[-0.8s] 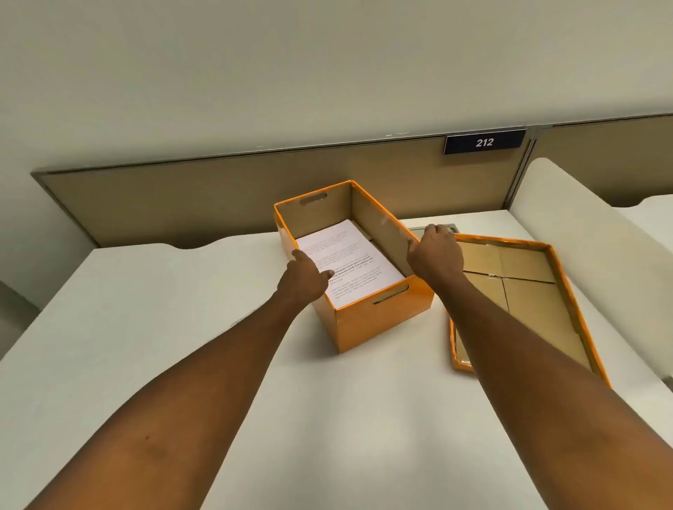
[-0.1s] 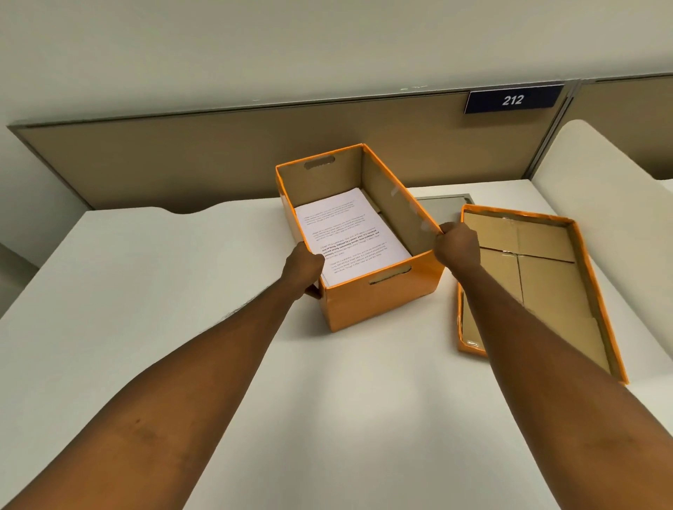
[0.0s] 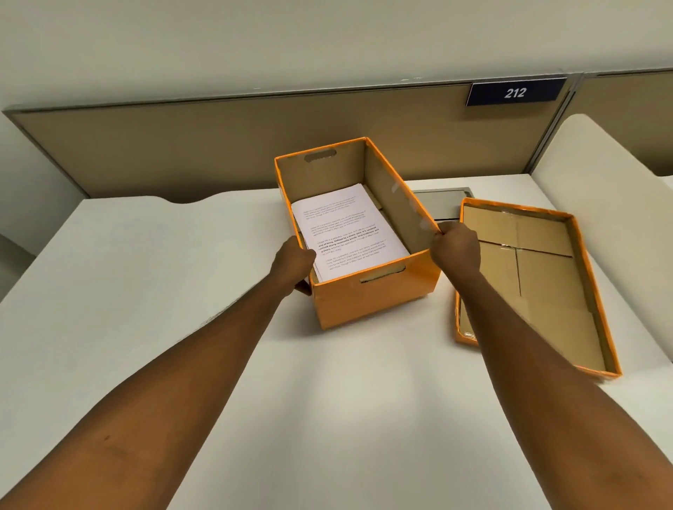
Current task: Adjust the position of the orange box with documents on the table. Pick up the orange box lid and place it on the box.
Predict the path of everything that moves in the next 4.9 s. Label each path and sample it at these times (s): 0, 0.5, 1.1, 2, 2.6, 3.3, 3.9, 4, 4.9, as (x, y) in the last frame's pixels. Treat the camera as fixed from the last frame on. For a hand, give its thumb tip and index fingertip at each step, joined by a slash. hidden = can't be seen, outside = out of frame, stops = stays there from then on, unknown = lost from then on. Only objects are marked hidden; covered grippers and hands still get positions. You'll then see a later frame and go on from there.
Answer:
orange cardboard box with documents: (357, 233) (318, 275) (275, 340) stops
orange box lid: (531, 281) (531, 281) (531, 281) (531, 281) (531, 281) (526, 281) (509, 244) (496, 225) (344, 178)
left hand: (313, 251)/(315, 246) (243, 308)/(246, 287) (196, 367)/(202, 337) (318, 343)/(292, 310) (488, 315)/(463, 326) (461, 330)/(457, 332) (430, 296)/(427, 293) (412, 284)/(412, 281) (326, 140)/(320, 157)
right hand: (442, 238)/(432, 243) (416, 329)/(404, 335) (374, 411)/(363, 428) (421, 361)/(425, 362) (538, 322)/(554, 323) (598, 360)/(612, 355) (614, 331)/(615, 317) (616, 312)/(619, 303) (334, 315)/(374, 265)

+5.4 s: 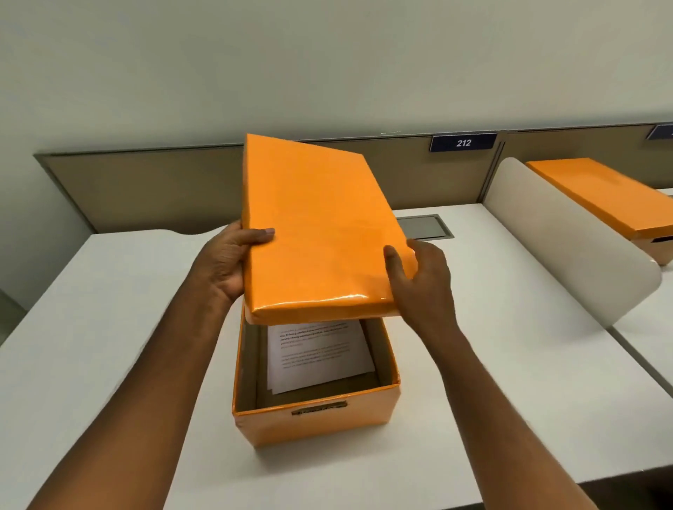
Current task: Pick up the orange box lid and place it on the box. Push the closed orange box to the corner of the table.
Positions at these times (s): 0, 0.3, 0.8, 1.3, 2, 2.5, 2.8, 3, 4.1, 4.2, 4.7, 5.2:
orange cardboard box with documents: (316, 387) (316, 387) (316, 387) (316, 387) (306, 421) (314, 420) (322, 418) (324, 419) (260, 394) (212, 377) (105, 320) (77, 307)
orange box lid: (321, 231) (315, 270) (312, 300) (309, 312) (311, 313) (312, 313) (312, 310) (313, 311) (255, 290) (213, 273) (111, 234) (81, 232)
left hand: (274, 236)/(270, 222) (264, 276)/(257, 265) (270, 307)/(245, 299) (263, 322)/(246, 313) (263, 323)/(250, 318) (265, 323)/(249, 322) (230, 333)/(249, 341) (231, 354)/(256, 353) (163, 337)/(181, 333) (118, 319)/(141, 315) (19, 268)/(42, 268) (3, 265)/(22, 263)
right hand: (383, 250)/(407, 237) (379, 281)/(399, 277) (375, 316)/(391, 319) (365, 324)/(383, 325) (363, 322)/(385, 326) (363, 324)/(394, 310) (393, 311)/(399, 306) (390, 322)/(381, 314) (332, 314)/(324, 294) (292, 300)/(287, 281) (173, 253)/(181, 246) (130, 242)/(150, 237)

